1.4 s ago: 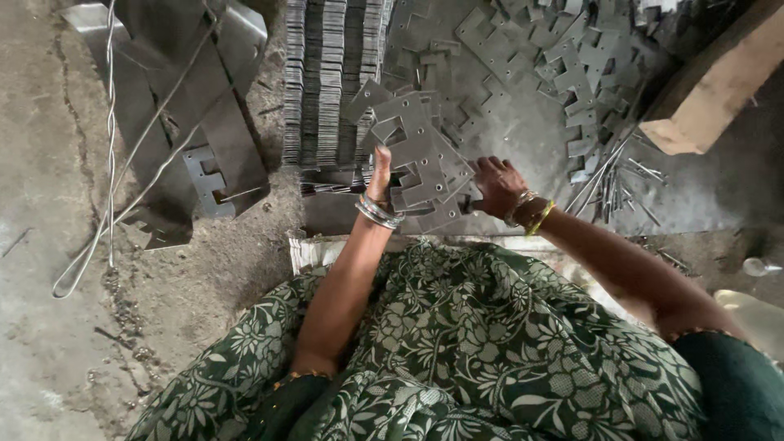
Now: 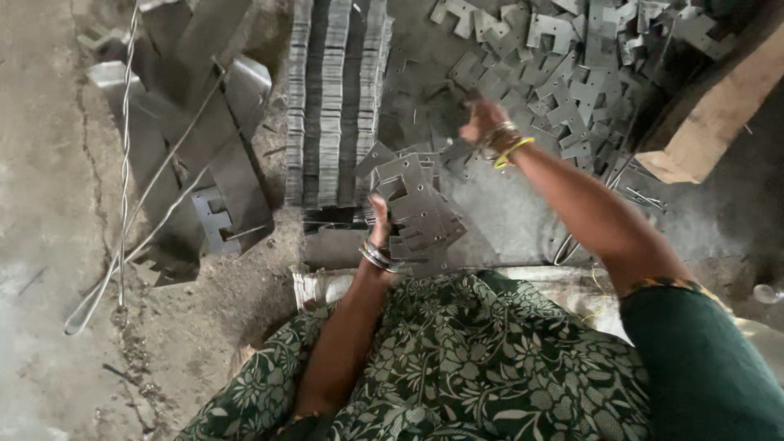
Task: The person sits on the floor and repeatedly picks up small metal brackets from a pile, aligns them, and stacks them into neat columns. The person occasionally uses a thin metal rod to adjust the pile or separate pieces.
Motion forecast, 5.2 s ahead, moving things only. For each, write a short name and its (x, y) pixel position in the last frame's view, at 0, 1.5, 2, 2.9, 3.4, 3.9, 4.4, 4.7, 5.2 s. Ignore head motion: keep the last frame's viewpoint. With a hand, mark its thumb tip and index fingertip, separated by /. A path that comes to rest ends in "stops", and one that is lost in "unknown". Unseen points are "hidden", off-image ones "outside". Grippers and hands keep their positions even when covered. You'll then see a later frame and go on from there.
bunch of notched metal brackets: (414, 202) (508, 204) (475, 199) (486, 187) (484, 175) (487, 172) (429, 197) stops
small packet of notched metal brackets: hidden hidden hidden hidden hidden hidden (467, 221) (400, 211) (362, 209)
left hand: (378, 200)/(418, 194) (465, 221)/(469, 189) (439, 177)/(434, 171) (439, 144)/(437, 130) (412, 166)/(407, 132) (318, 214)/(299, 164) (324, 204)/(315, 164) (321, 203)/(320, 165) (338, 197)/(303, 157)
right hand: (455, 127)/(461, 96) (481, 229)/(519, 179) (474, 213)/(484, 176) (475, 212)/(497, 158) (479, 213)/(483, 174) (497, 204)/(506, 176) (477, 245)/(481, 210) (398, 230)/(407, 192) (380, 212)/(374, 189)

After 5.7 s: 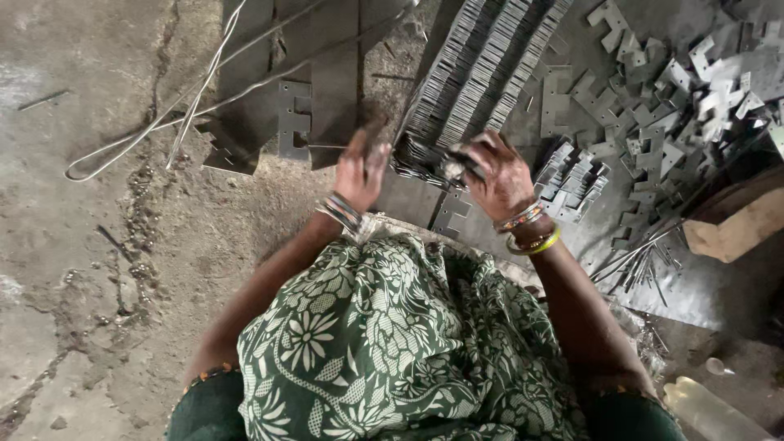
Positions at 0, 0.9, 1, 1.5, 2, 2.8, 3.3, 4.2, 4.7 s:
small packet of notched metal brackets: (426, 169) (435, 163) (432, 164) (446, 171) (445, 168) (443, 165) (439, 164) (432, 159) (437, 167)
thin set of notched metal brackets: hidden (460, 162) (458, 161) (560, 113) (587, 104) (497, 139) (497, 124) (455, 128) (487, 121)
left hand: (382, 152)/(374, 116) (417, 154)/(393, 122) (418, 151)/(388, 116) (419, 149)/(400, 112) (430, 152)/(421, 137) (417, 140)/(394, 110) (417, 139)/(397, 111) (405, 134)/(407, 109) (404, 132)/(394, 102)
right hand: (453, 166)/(458, 144) (467, 170)/(467, 156) (464, 171)/(461, 158) (550, 141)/(552, 131) (568, 147)/(570, 133) (497, 150)/(499, 141) (488, 153)/(508, 125) (460, 159)/(486, 132) (474, 148)/(501, 119)

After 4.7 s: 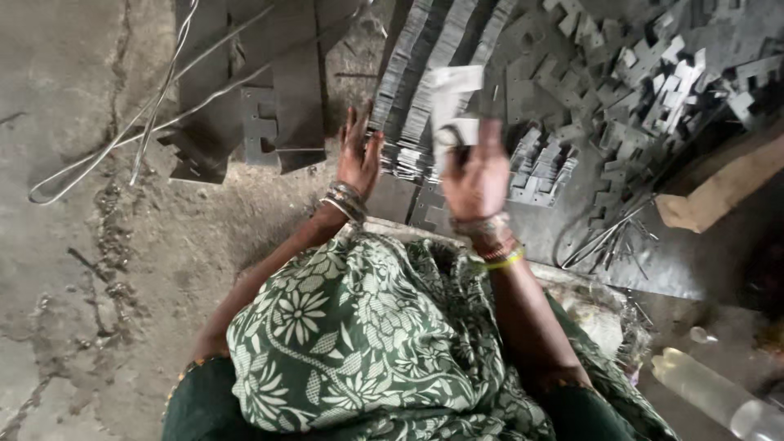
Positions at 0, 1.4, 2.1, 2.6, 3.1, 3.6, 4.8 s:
small packet of notched metal brackets: (407, 162) hidden (396, 148) stops
thin set of notched metal brackets: (454, 113) (414, 140) (426, 132) (450, 165) (475, 152) (532, 176) hidden
left hand: (377, 130)/(365, 100) (383, 126)/(369, 97) (374, 136)/(366, 103) (360, 137)/(366, 133) (365, 139)/(352, 102) (396, 230)/(401, 226) (423, 174)/(438, 170)
right hand: (445, 141)/(468, 110) (426, 180)/(444, 150) (433, 164)/(454, 138) (455, 163)/(473, 152) (472, 162)/(484, 148) (525, 197)/(523, 176) (553, 186)/(572, 181)

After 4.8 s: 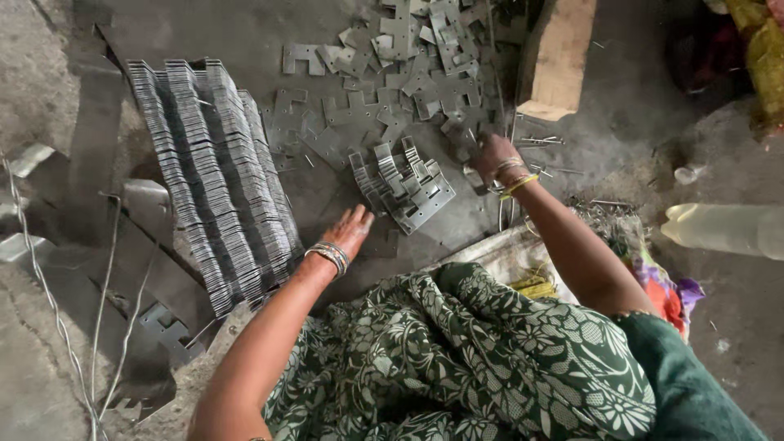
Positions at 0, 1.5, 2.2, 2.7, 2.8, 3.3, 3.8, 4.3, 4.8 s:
loose handful of notched metal brackets: hidden (363, 160) (348, 164) (355, 146) (353, 149) (360, 148) (352, 162) (353, 165) (344, 160)
left hand: (359, 232)/(369, 218) (382, 173)/(364, 158) (357, 173)/(341, 169) (345, 145)/(354, 148) (355, 152)/(352, 152) (374, 168)/(350, 143) (365, 198)/(359, 160) (360, 186)/(350, 165) (332, 163)/(347, 159)
right hand: (461, 156)/(475, 136) (417, 112)/(434, 83) (437, 38)/(459, 15) (420, 76)/(422, 56) (434, 57)/(439, 43) (416, 99)/(413, 61) (426, 69)/(414, 58) (387, 42)/(371, 23) (397, 75)/(390, 56)

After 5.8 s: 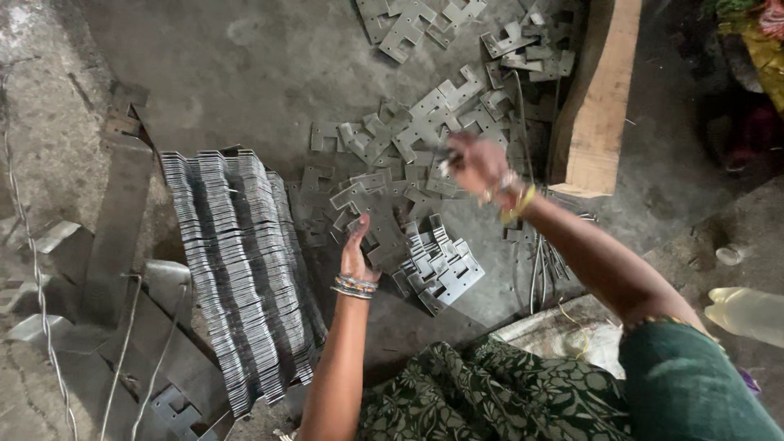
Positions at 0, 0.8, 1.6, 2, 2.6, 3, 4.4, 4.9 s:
loose handful of notched metal brackets: (370, 220) (366, 227) (366, 235) (369, 236) (374, 243) (382, 243) (383, 246) (377, 259)
left hand: (360, 220)/(374, 211) (341, 226)/(360, 215) (347, 223)/(362, 215) (355, 232)/(364, 223) (344, 238)/(347, 224) (350, 222)/(356, 207) (350, 236)/(372, 227) (369, 262)/(377, 255)
right hand: (450, 166)/(448, 153) (444, 139)/(428, 127) (404, 153)/(384, 133) (404, 139)/(385, 132) (435, 122)/(411, 101) (451, 160)/(425, 155) (429, 185)/(422, 161) (393, 176)/(388, 166)

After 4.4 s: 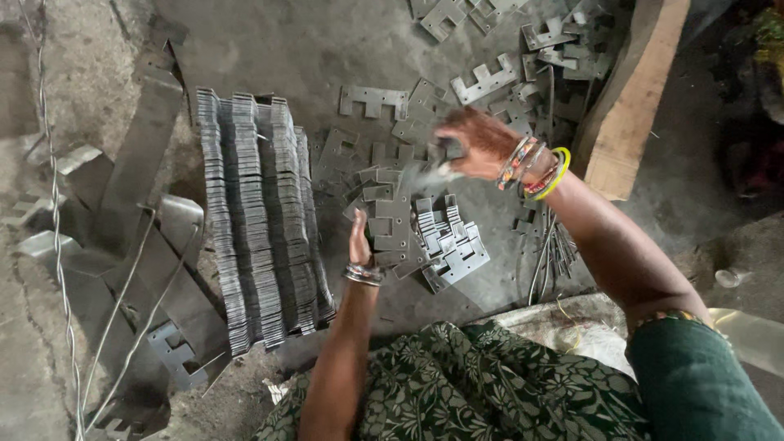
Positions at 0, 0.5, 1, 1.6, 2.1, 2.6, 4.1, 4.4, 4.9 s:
loose handful of notched metal brackets: (390, 223) (381, 235) (367, 232) (378, 251) (376, 244) (375, 250) (374, 242) (377, 245) (386, 236)
notched metal bracket: hidden hidden (419, 137) (405, 153) (406, 156) hidden hidden hidden hidden
notched metal bracket: (336, 153) (336, 153) (336, 153) (362, 149) (362, 142) (364, 140) hidden hidden hidden
left hand: (360, 208)/(381, 203) (374, 237)/(382, 231) (348, 230)/(361, 217) (357, 245)/(373, 231) (357, 246)/(372, 227) (350, 246)/(374, 225) (342, 241)/(372, 221) (348, 242)/(373, 226) (361, 232)/(385, 223)
right hand: (447, 166)/(444, 141) (411, 155)/(408, 144) (389, 163)/(364, 148) (410, 161)/(374, 144) (414, 157)/(405, 139) (380, 139)/(367, 121) (450, 173)/(436, 155) (438, 119)/(423, 103) (454, 133)/(485, 105)

